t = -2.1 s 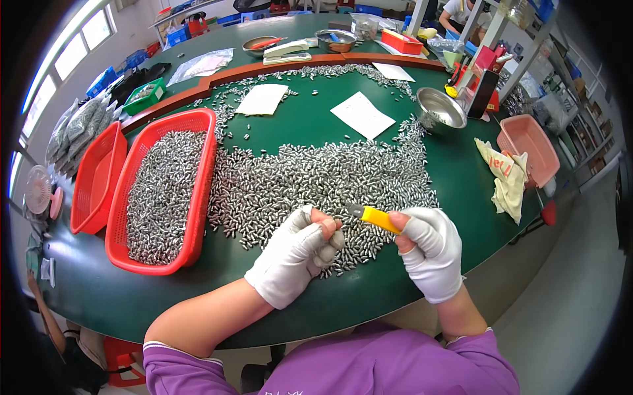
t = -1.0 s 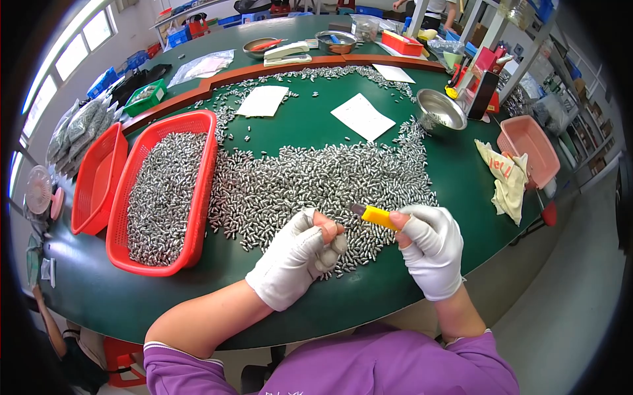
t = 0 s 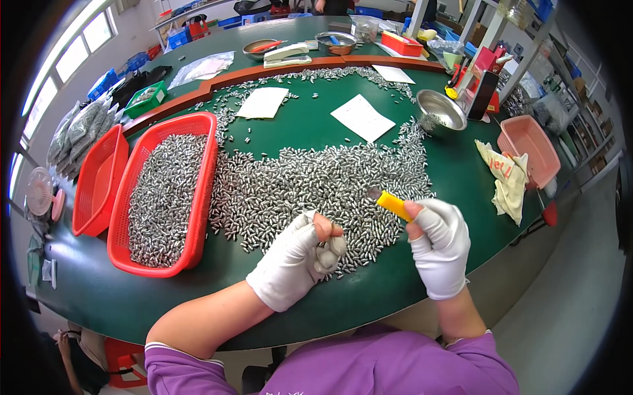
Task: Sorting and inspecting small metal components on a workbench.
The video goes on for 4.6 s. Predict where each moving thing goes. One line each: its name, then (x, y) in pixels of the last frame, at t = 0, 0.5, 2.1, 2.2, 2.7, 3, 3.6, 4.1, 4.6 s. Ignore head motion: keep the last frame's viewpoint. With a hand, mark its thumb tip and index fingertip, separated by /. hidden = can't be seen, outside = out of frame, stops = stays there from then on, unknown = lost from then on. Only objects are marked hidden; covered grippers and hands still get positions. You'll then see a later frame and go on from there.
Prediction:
yellow utility knife: (396, 206) (465, 182) (469, 188) stops
handful of small metal components: (331, 227) (326, 221) (310, 209) (312, 209) (319, 213) (323, 221) stops
left hand: (324, 222)/(328, 230) (318, 213)/(330, 232) (299, 204)/(317, 220) (302, 204)/(317, 219) (320, 214)/(322, 211) (330, 221)/(330, 216) (327, 214)/(335, 219) stops
right hand: (408, 221)/(409, 201) (473, 194)/(472, 179) (355, 194)/(354, 179) (355, 197)/(355, 186) (342, 203)/(347, 191) (335, 218)/(333, 207) (346, 198)/(346, 188) (343, 211)/(342, 198) (341, 207)/(342, 198)

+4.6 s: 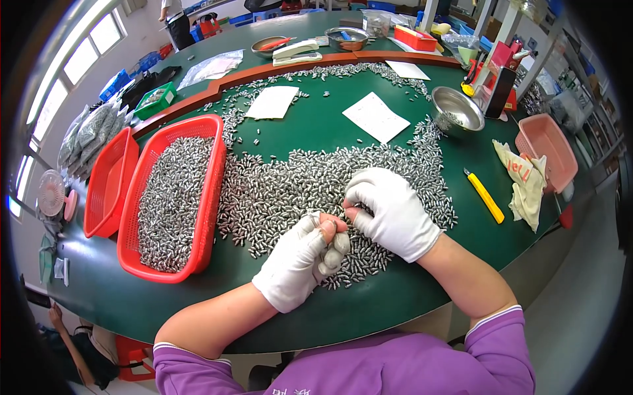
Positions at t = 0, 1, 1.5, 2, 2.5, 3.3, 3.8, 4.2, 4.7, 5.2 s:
left hand: (332, 220)/(340, 227) (334, 221)/(338, 228) (325, 217)/(338, 228) (334, 226)/(341, 228) (338, 230)/(341, 234) (323, 215)/(336, 231) (336, 228)/(341, 231) (333, 222)/(342, 230) (333, 221)/(336, 230) (339, 231)/(335, 230)
right hand: (351, 212)/(353, 203) (355, 211)/(354, 198) (354, 208)/(357, 198) (346, 219)/(342, 207) (345, 235)/(330, 211) (352, 213)/(357, 202) (346, 236)/(352, 214) (352, 212)/(351, 196) (346, 228)/(351, 210) (346, 235)/(353, 222)

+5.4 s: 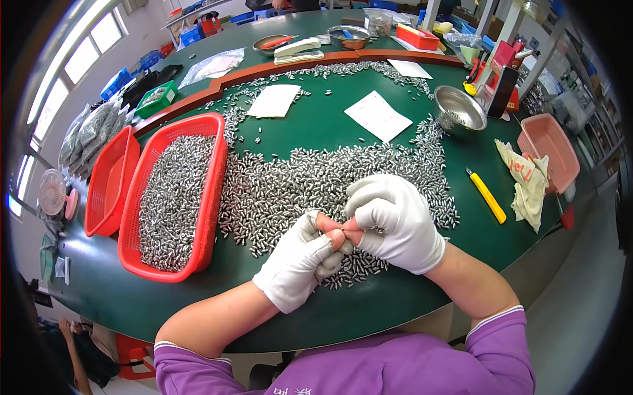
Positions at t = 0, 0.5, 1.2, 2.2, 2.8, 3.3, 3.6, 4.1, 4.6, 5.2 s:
handful of small metal components: (340, 230) (343, 230) (331, 223) (329, 222) (331, 224) (339, 225) (340, 225) (335, 222) (329, 220) (327, 223)
left hand: (339, 231)/(335, 230) (339, 228)/(340, 227) (328, 217)/(332, 225) (323, 215)/(330, 219) (327, 218)/(333, 219) (334, 222)/(335, 222) (335, 221)/(334, 225) (334, 217)/(339, 227) (324, 216)/(333, 218) (322, 218)/(329, 215)
right hand: (346, 238)/(361, 226) (396, 147)/(400, 135) (371, 189)/(374, 180) (359, 200)/(360, 191) (361, 194)/(361, 186) (345, 225)/(346, 213) (344, 226)/(345, 212) (345, 222)/(347, 209) (364, 198)/(363, 190) (355, 209)/(357, 199)

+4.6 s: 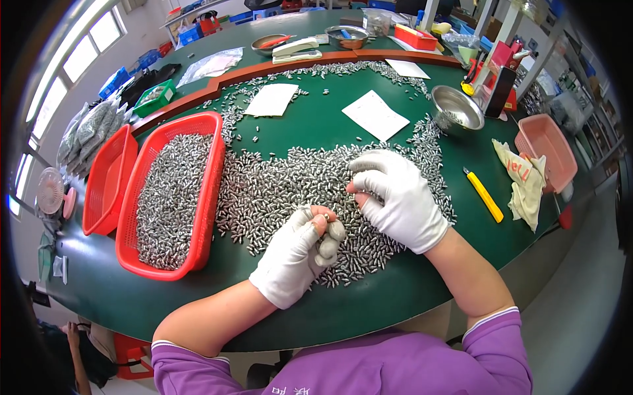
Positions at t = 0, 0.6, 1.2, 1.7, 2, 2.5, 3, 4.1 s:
handful of small metal components: (326, 218) (324, 221) (337, 226) (334, 223) (331, 221) (331, 222) (335, 225) (337, 226)
left hand: (321, 214)/(330, 217) (319, 216)/(326, 214) (335, 222)/(334, 222) (330, 219)/(333, 228) (327, 215)/(336, 226) (325, 213)/(334, 225) (337, 227)/(334, 224) (334, 224)/(340, 227)
right hand: (361, 197)/(360, 188) (352, 207)/(354, 198) (347, 228)/(349, 210) (344, 228)/(348, 210) (345, 222)/(348, 206) (352, 215)/(355, 204) (352, 198)/(360, 190) (343, 225)/(343, 211)

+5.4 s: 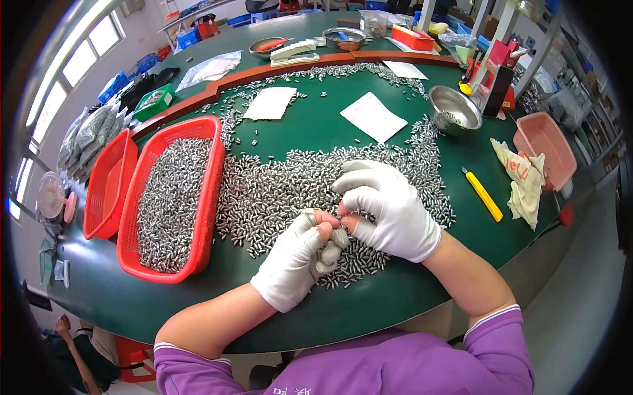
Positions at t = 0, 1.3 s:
right hand: (349, 219)/(351, 206) (341, 232)/(342, 215)

